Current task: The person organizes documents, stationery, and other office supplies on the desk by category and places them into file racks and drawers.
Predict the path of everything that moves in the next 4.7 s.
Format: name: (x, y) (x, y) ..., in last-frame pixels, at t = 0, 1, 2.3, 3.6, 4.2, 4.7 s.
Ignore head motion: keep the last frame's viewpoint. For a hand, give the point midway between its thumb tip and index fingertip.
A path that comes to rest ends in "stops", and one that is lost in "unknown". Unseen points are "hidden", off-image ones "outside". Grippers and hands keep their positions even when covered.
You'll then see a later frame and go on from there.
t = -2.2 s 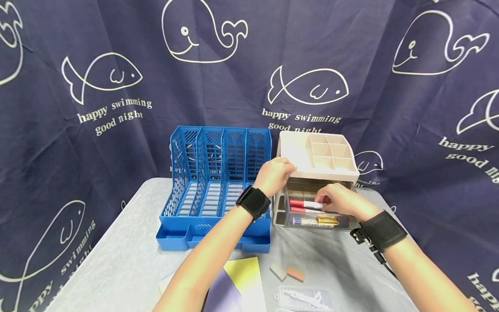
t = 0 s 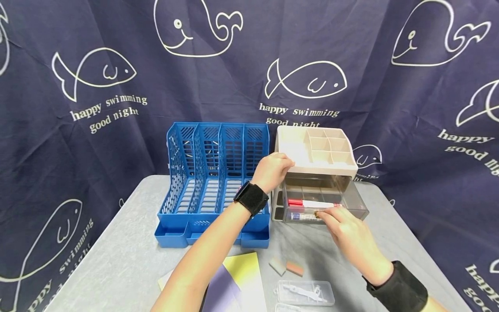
clear drawer with gold handle, holding markers: (321, 206) (317, 194) (315, 182) stops
right hand: (322, 218) (317, 198) (313, 184) (307, 202) stops

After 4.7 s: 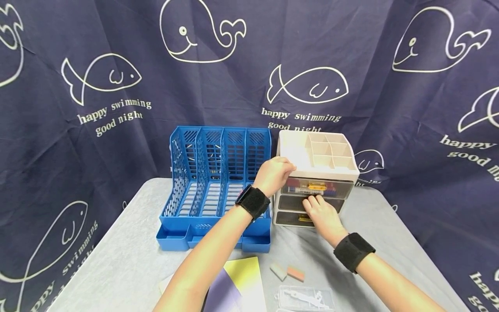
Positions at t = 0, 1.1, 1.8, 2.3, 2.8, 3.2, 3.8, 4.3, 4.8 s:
clear drawer with gold handle: (311, 204) (313, 215) (314, 223) stops
right hand: (309, 206) (312, 225) (314, 238) (310, 243) (295, 270) stops

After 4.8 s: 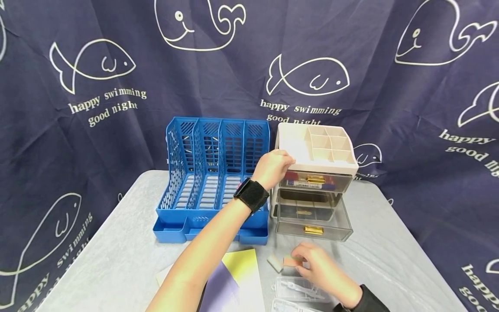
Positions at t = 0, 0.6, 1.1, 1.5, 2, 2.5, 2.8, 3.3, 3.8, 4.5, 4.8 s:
orange eraser: (290, 261) (303, 250) (309, 239) (314, 222) (316, 210) (310, 212) stops
right hand: (293, 267) (307, 255) (312, 243) (319, 226) (320, 214) (313, 215) (312, 218) (312, 220) (311, 218) (305, 215) (303, 220)

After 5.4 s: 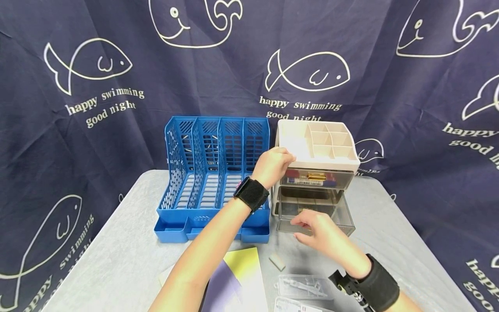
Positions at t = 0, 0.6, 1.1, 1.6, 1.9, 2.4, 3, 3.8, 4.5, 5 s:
pale gray-green eraser: (278, 261) (278, 261) (278, 261) (277, 261) (276, 261) (275, 260) (278, 253) (294, 234) (316, 210) (324, 207)
right hand: (292, 232) (276, 255) (281, 261) (281, 263) (279, 266) (279, 268) (286, 261) (298, 240) (321, 216) (328, 212)

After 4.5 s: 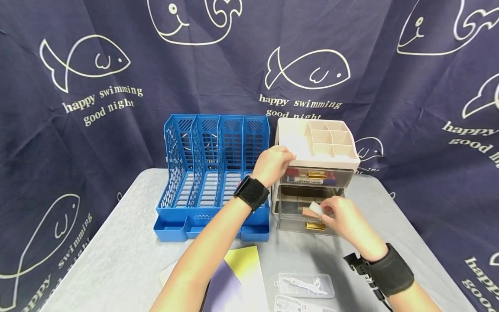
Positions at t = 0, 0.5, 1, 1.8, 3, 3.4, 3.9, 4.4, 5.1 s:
clear drawer with gold handle: (314, 215) (314, 215) (314, 215) (314, 215) (314, 215) (314, 215) (314, 216) (314, 211) (312, 202)
right hand: (322, 215) (328, 211) (326, 213) (325, 217) (310, 224) (310, 232) (312, 229) (311, 222) (311, 209)

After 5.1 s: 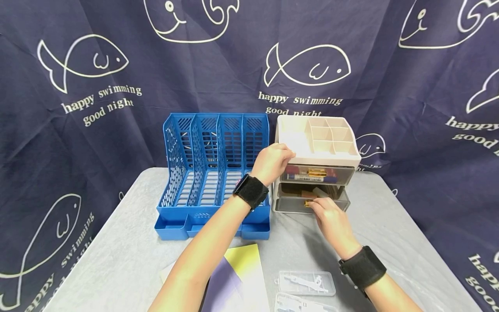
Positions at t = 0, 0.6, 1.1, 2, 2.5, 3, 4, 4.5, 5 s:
empty clear drawer with gold handle: (305, 208) (305, 208) (305, 208) (305, 208) (305, 208) (305, 206) (305, 206) (306, 210) (307, 218)
right hand: (312, 207) (310, 198) (309, 194) (305, 199) (302, 208) (301, 209) (302, 211) (303, 218) (306, 229)

